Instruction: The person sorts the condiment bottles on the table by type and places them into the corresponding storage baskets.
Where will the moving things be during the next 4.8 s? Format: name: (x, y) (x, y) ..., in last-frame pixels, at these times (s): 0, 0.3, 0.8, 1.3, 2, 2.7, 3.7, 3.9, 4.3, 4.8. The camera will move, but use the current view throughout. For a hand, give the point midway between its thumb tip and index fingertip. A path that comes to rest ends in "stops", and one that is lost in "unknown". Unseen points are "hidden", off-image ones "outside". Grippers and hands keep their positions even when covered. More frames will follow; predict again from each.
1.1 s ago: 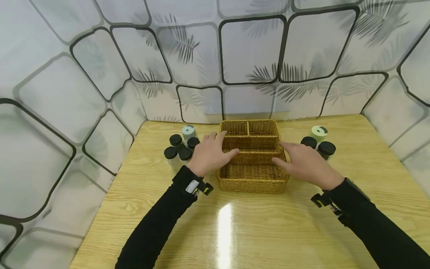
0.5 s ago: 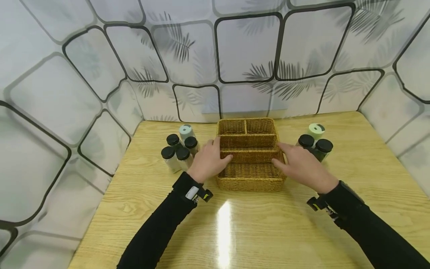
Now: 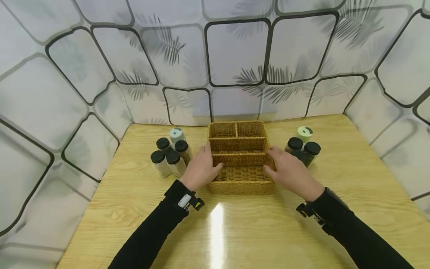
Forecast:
black-capped glass jar of pale spice: (296, 156) (296, 156) (296, 156) (296, 156) (296, 156) (296, 156) (296, 156) (296, 156) (296, 156) (285, 160)
right hand: (265, 159) (264, 161) (266, 160) (266, 159) (267, 158) (266, 158) (277, 154) (284, 151) (289, 155) (289, 155)

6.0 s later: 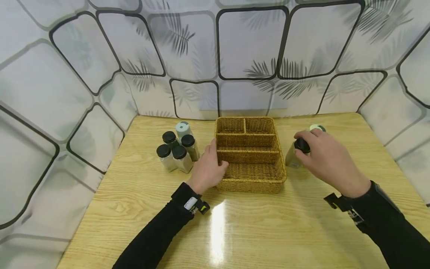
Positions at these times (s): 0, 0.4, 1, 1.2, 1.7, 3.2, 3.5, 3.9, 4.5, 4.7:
black-capped glass jar of pale spice: (298, 155) (291, 144) (260, 136) (249, 135) (234, 138) (223, 141) stops
right hand: (296, 144) (288, 133) (256, 126) (245, 126) (230, 134) (221, 138) stops

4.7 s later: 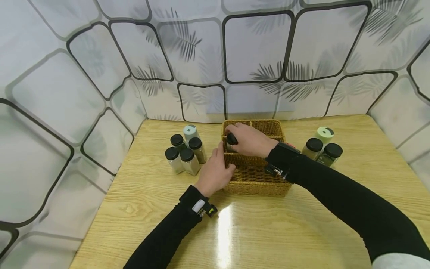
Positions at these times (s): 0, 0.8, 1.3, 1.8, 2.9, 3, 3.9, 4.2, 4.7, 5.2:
black-capped glass jar of brown spice: (311, 149) (311, 149) (311, 149) (311, 149) (311, 149) (311, 149) (309, 151) (308, 151) (313, 141) (310, 133)
right hand: (228, 140) (249, 132) (269, 133) (289, 135) (306, 144) (306, 144) (307, 145) (305, 145) (306, 136) (300, 126)

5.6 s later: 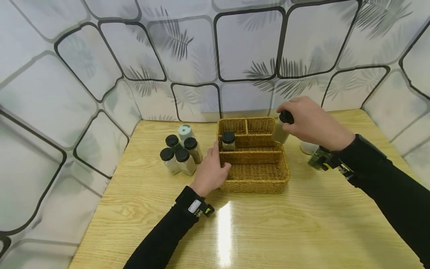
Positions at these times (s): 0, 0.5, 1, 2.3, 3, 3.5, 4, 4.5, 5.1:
black-capped glass jar of brown spice: (283, 127) (271, 130) (269, 133) (267, 141) (266, 142) (267, 141) stops
right hand: (280, 119) (268, 122) (266, 127) (266, 139) (264, 141) (264, 137) (263, 137) (266, 138) (273, 135)

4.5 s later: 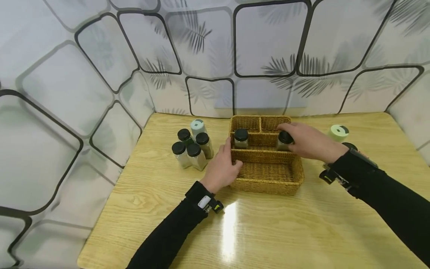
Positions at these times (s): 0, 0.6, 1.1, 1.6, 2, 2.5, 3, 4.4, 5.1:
left hand: (234, 148) (234, 148) (234, 147) (234, 148) (234, 147) (234, 147) (234, 147) (209, 139) (204, 140)
right hand: (282, 137) (290, 135) (295, 142) (295, 151) (294, 153) stops

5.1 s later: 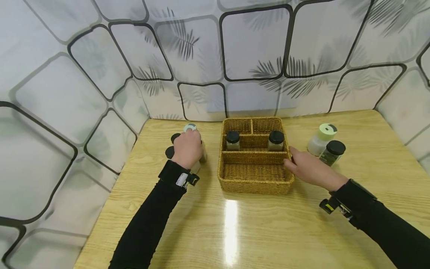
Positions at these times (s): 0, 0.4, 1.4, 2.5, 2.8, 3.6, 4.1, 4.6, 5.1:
black-capped glass jar of brown spice: (202, 152) (203, 151) (208, 129) (254, 127) (255, 133) (259, 144) stops
left hand: (196, 143) (198, 143) (204, 122) (252, 119) (254, 125) (257, 133) (257, 135) stops

